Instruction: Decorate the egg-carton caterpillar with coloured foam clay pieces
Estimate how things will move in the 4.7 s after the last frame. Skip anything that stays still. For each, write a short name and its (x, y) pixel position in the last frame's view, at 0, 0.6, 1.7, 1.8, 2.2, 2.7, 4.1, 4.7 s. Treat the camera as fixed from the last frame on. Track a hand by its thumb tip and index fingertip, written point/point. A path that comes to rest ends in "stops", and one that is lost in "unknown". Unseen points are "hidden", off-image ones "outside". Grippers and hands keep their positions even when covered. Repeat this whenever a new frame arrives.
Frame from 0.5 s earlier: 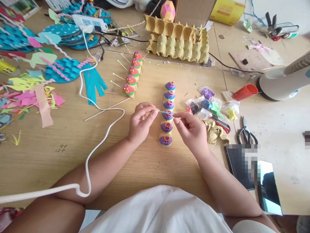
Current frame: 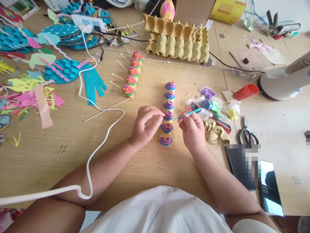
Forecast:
thin blue clay tool: (190, 113) (187, 111) (187, 113) (186, 113) (185, 115) (183, 121) (184, 117) (185, 117)
left hand: (161, 117)/(163, 117) (159, 115)/(159, 111) (164, 115)/(163, 109) stops
right hand: (183, 113)/(181, 120) (181, 112)/(180, 119) (182, 112)/(183, 115) (181, 112)/(183, 116) (178, 115)/(179, 117) (172, 120)/(174, 122) (175, 115)/(176, 118) (175, 114)/(177, 119)

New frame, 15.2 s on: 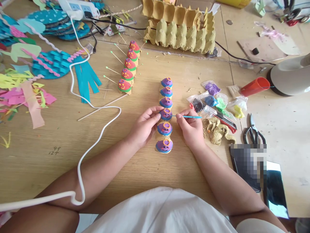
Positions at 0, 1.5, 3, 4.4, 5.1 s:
small piece of red foam clay: hidden hidden (184, 120) (171, 120) (171, 121)
left hand: (163, 114)/(163, 109) (157, 117)/(164, 110) (168, 125)/(169, 122) (167, 127)/(168, 121) (167, 126)/(170, 124)

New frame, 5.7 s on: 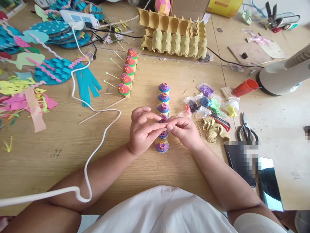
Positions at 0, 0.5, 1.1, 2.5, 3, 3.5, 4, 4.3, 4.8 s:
small piece of red foam clay: (167, 122) (164, 121) hidden (161, 116) (160, 116) (160, 116) (165, 120) (168, 123) (166, 124)
left hand: (164, 126)/(165, 127) (162, 121)/(163, 122) (153, 112)/(158, 115) (159, 115)/(161, 115) (158, 115)/(159, 116) (156, 113)/(159, 115) (161, 118)/(163, 118) (164, 125)/(168, 124) (165, 126)/(166, 127)
right hand: (166, 127)/(165, 128) (170, 120)/(170, 123) (177, 114)/(175, 119) (175, 115)/(173, 121) (176, 112)/(176, 116) (178, 111)/(177, 117) (176, 113)/(176, 119) (168, 120)/(168, 127) (166, 123)/(166, 129)

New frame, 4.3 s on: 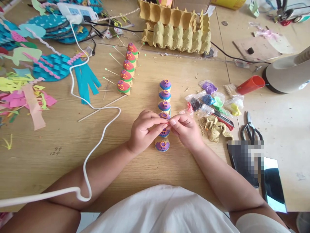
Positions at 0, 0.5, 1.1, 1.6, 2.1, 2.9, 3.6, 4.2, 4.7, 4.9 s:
small piece of red foam clay: (169, 122) (167, 123) (161, 115) (166, 118) (167, 117) (168, 120) stops
left hand: (165, 123)/(169, 123) (166, 124)/(167, 126) (160, 114)/(164, 114) (163, 121)/(165, 121) (162, 121)/(166, 118) (164, 123)/(168, 121) stops
right hand: (170, 119)/(169, 126) (167, 122)/(167, 128) (181, 109)/(178, 113) (169, 120)/(164, 123) (171, 118)/(168, 123) (169, 120)/(168, 125) (169, 121)/(168, 126) (168, 122)/(167, 127) (167, 123)/(166, 124) (167, 123)/(166, 124)

